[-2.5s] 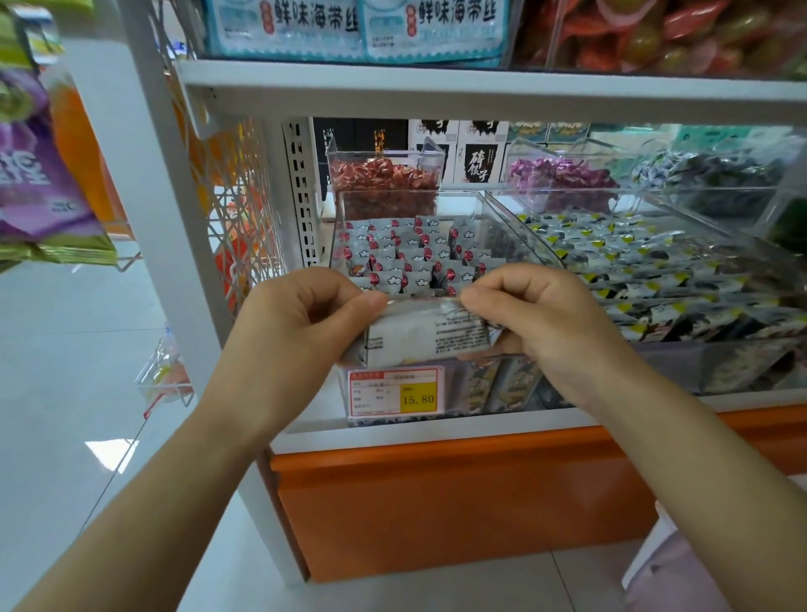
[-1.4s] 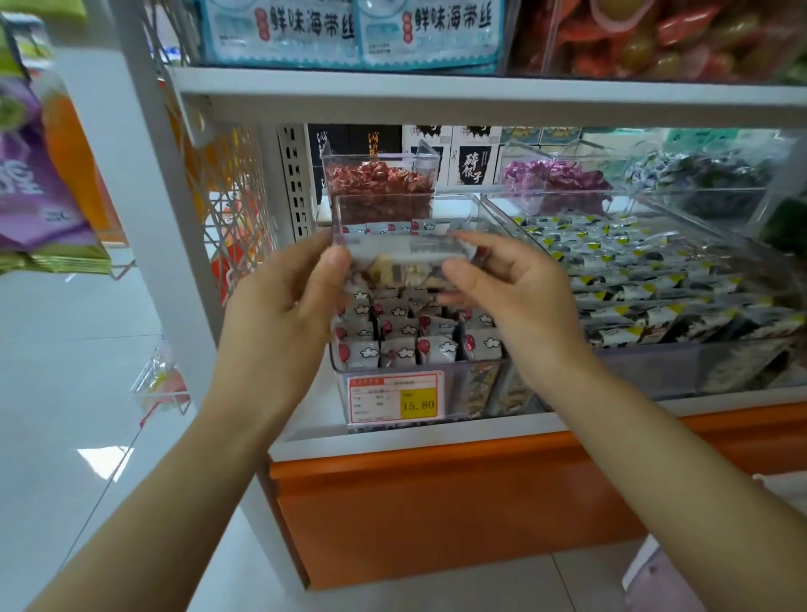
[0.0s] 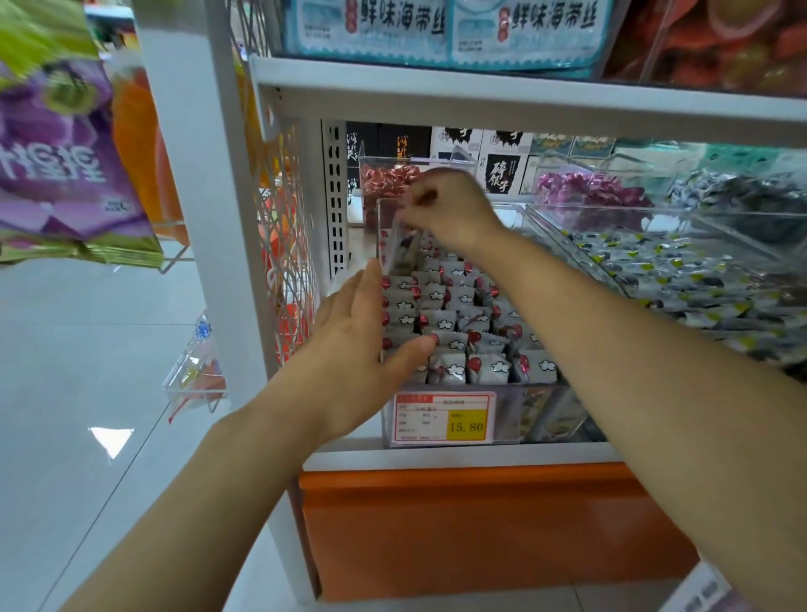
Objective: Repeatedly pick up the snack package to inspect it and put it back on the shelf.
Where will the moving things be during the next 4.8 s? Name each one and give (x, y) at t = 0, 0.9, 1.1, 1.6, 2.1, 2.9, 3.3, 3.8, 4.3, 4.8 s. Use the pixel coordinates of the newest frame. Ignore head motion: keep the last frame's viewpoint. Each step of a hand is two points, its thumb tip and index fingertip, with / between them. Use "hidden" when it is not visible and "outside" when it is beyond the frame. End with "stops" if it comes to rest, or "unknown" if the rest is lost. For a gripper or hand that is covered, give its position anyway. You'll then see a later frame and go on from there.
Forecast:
white and yellow snack packet: (401, 246) (498, 316) (487, 312) (516, 307) (504, 327) (494, 373) (499, 360) (489, 338) (474, 236) (404, 251)
left hand: (434, 333)/(380, 241) (418, 304)/(436, 284) (405, 299)/(430, 294) (447, 332)/(457, 278) (473, 339)/(455, 272) (464, 331)/(449, 369) (496, 360)/(491, 322) (454, 315)/(448, 283) (426, 295)/(380, 224) (432, 322)/(387, 244)
right hand: (398, 213)/(396, 209) (573, 336)/(568, 309) (565, 339)/(550, 303) (583, 310)/(581, 286) (568, 308)/(552, 287) (534, 331)/(530, 360) (537, 331)/(533, 354) (568, 309)/(528, 317) (502, 230)/(506, 216) (393, 242)/(404, 232)

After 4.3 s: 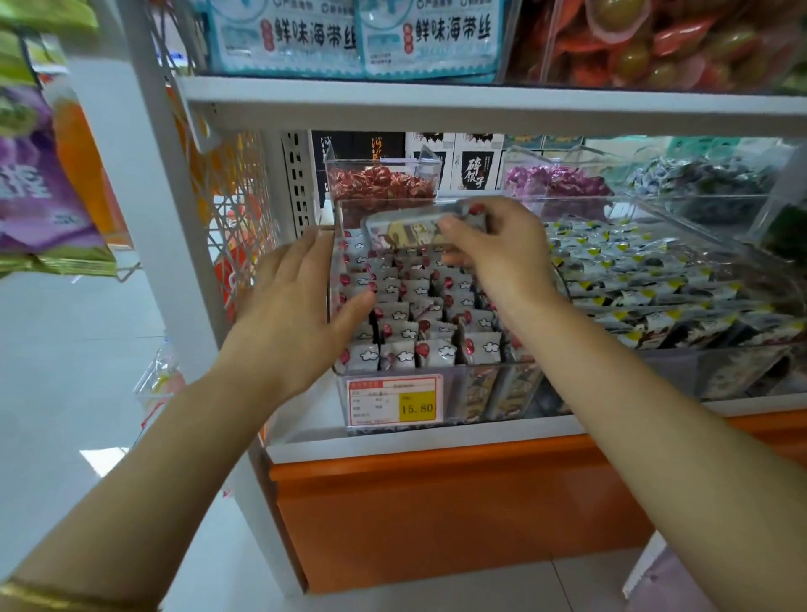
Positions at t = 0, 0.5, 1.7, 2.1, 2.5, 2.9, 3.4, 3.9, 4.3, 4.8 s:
white and yellow snack packet: (419, 231) (362, 249) hidden hidden hidden hidden hidden hidden hidden hidden
white and yellow snack packet: hidden hidden (415, 244) (448, 299) (425, 288) (435, 278) (435, 288) (443, 295) (459, 308) (442, 324)
left hand: (371, 288)/(328, 224) (377, 312)/(338, 243) (367, 291)/(332, 230) (384, 297)/(398, 299) (342, 271)/(365, 291) (370, 285)/(379, 284) (388, 286)/(380, 272) (403, 305)/(422, 261) (409, 330)/(430, 283) (417, 285)/(415, 312)
right hand: (443, 223)/(447, 210) (349, 241)/(361, 231) (459, 202)/(453, 213) (510, 271)/(503, 278) (488, 303)/(491, 265) (505, 286)/(510, 255) (499, 278)/(489, 261) (480, 284)/(471, 281) (487, 281)/(496, 300) (473, 283)/(467, 299)

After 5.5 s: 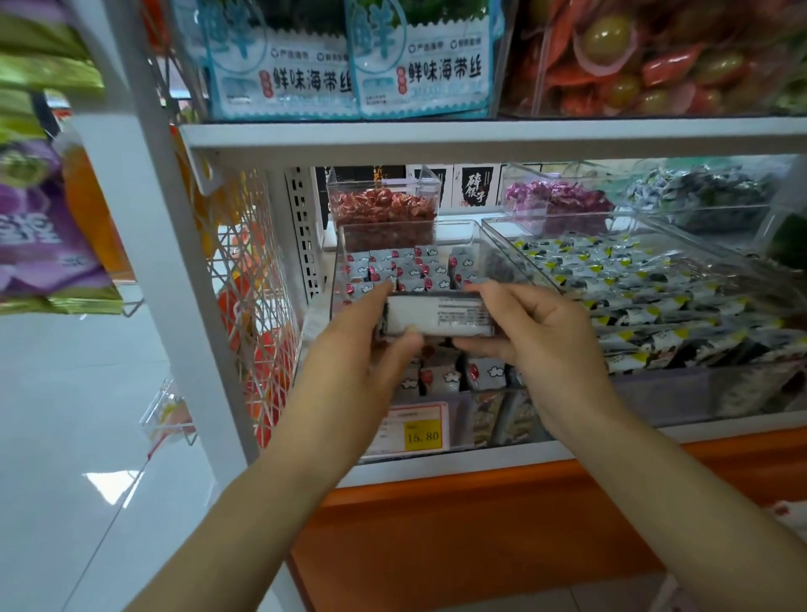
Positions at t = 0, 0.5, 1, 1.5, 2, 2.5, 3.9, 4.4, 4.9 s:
white and yellow snack packet: (435, 315) (401, 244) (355, 271) hidden hidden hidden hidden hidden hidden
white and yellow snack packet: hidden hidden hidden (357, 264) (418, 253) (461, 319) (458, 344) (442, 356) (433, 308)
left hand: (424, 334)/(403, 265) (370, 313)/(334, 255) (375, 318)/(339, 260) (378, 319)/(342, 257) (362, 313)/(335, 281) (388, 314)/(399, 340) (436, 354)/(430, 302) (402, 321)/(398, 352) (406, 305)/(395, 266)
right hand: (476, 289)/(459, 288) (414, 234)/(430, 220) (343, 271)/(356, 274) (352, 262)/(357, 262) (464, 233)/(466, 238) (527, 315)/(504, 308) (494, 315)/(494, 326) (473, 319)/(471, 334) (471, 293)/(469, 266)

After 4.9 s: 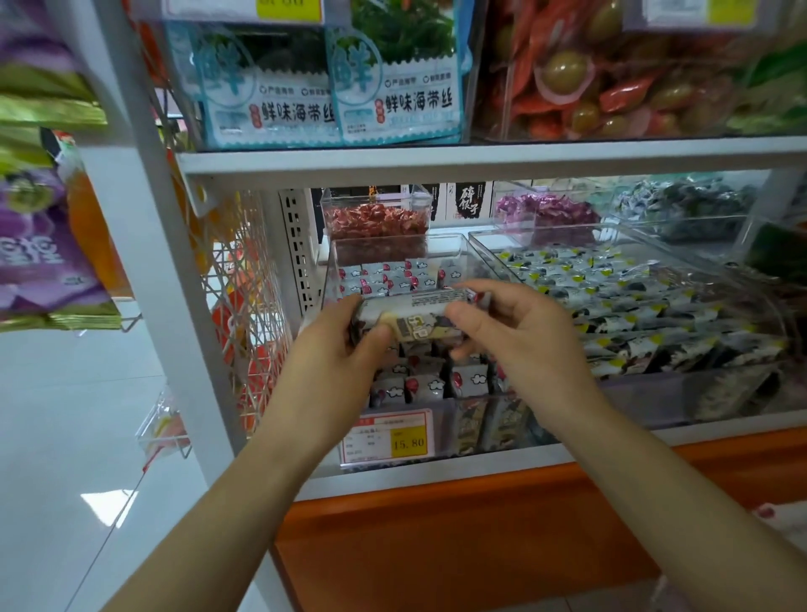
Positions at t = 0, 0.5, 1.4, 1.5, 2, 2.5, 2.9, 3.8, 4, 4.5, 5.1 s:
white and yellow snack packet: (416, 318) (420, 243) (353, 256) hidden hidden hidden hidden hidden hidden hidden hidden
white and yellow snack packet: hidden hidden hidden hidden hidden (380, 251) (446, 304) (442, 322) (441, 323) (451, 345) (444, 352)
left hand: (389, 316)/(380, 279) (410, 280)/(376, 276) (401, 305)/(372, 273) (373, 308)/(350, 265) (363, 307)/(341, 260) (362, 295)/(342, 253) (395, 302)/(391, 298) (382, 307)/(394, 324) (404, 327)/(400, 320) (423, 346)/(422, 320) (417, 335)/(415, 344)
right hand: (451, 304)/(449, 278) (433, 221)/(441, 230) (338, 265)/(352, 262) (338, 274)/(348, 283) (354, 259)/(353, 251) (415, 224)/(414, 226) (510, 284)/(501, 287) (499, 314)/(489, 299) (494, 296)/(481, 309) (478, 304)/(472, 328) (471, 307)/(459, 331)

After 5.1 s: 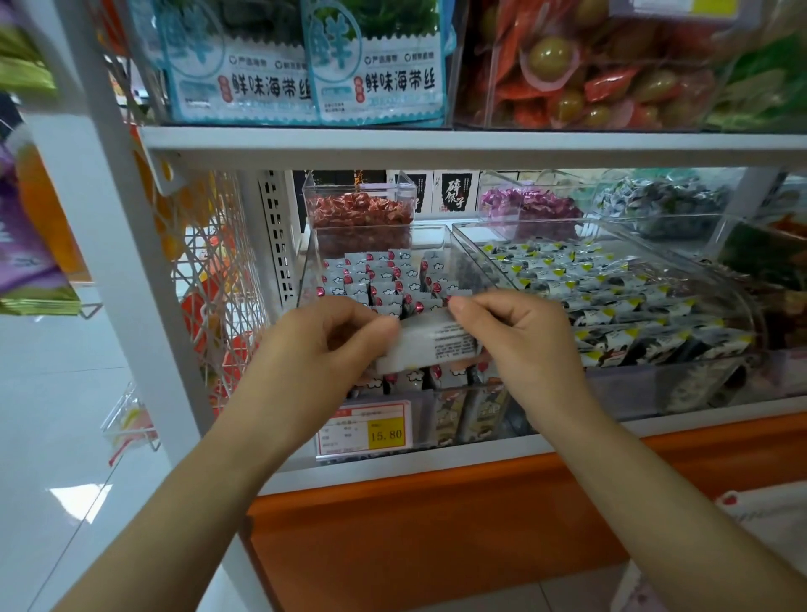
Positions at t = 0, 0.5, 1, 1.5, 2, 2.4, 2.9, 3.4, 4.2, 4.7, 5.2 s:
white and yellow snack packet: (422, 342) (422, 283) (414, 222) (346, 226) hidden hidden hidden hidden hidden hidden hidden
white and yellow snack packet: hidden hidden (367, 384) (367, 384) (367, 384) (367, 384) (377, 363) (434, 315) (422, 320) (438, 323) (449, 348)
left hand: (395, 325)/(393, 334) (379, 271)/(398, 284) (395, 252)/(357, 259) (391, 272)/(344, 263) (361, 305)/(331, 258) (337, 335)/(311, 276) (334, 337)/(318, 280) (381, 318)/(386, 320) (353, 321)/(363, 334) (382, 327)/(395, 319) (411, 356)/(415, 304)
right hand: (451, 297)/(438, 321) (444, 278)/(439, 261) (410, 208)/(430, 202) (350, 217)/(361, 201) (352, 224)/(337, 221) (364, 328)/(353, 324) (367, 315)/(371, 324) (497, 282)/(487, 278) (488, 316)/(477, 308) (497, 319)/(487, 305) (484, 311)/(479, 333)

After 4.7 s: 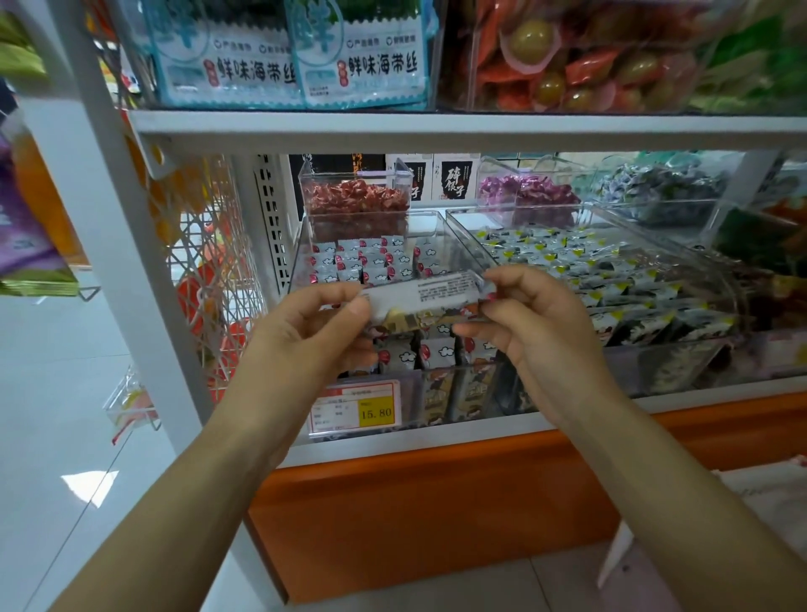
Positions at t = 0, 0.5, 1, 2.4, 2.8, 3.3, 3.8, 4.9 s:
white and yellow snack packet: (422, 303) (433, 327) (416, 345) (396, 325) (365, 355) (358, 361) stops
white and yellow snack packet: hidden hidden hidden hidden hidden (355, 337) (369, 299) (365, 284)
left hand: (366, 304)/(380, 298) (396, 334)/(400, 284) (379, 311)/(375, 341) (340, 359)/(354, 339) (341, 366)/(352, 318) (334, 358)/(351, 314) (338, 328)/(325, 282) (302, 288)/(296, 308)
right hand: (481, 300)/(471, 286) (468, 292)/(462, 312) (448, 303)/(439, 316) (412, 301)/(426, 278) (334, 362)/(347, 338) (345, 324)/(349, 315) (386, 244)/(386, 252) (431, 303)/(421, 271)

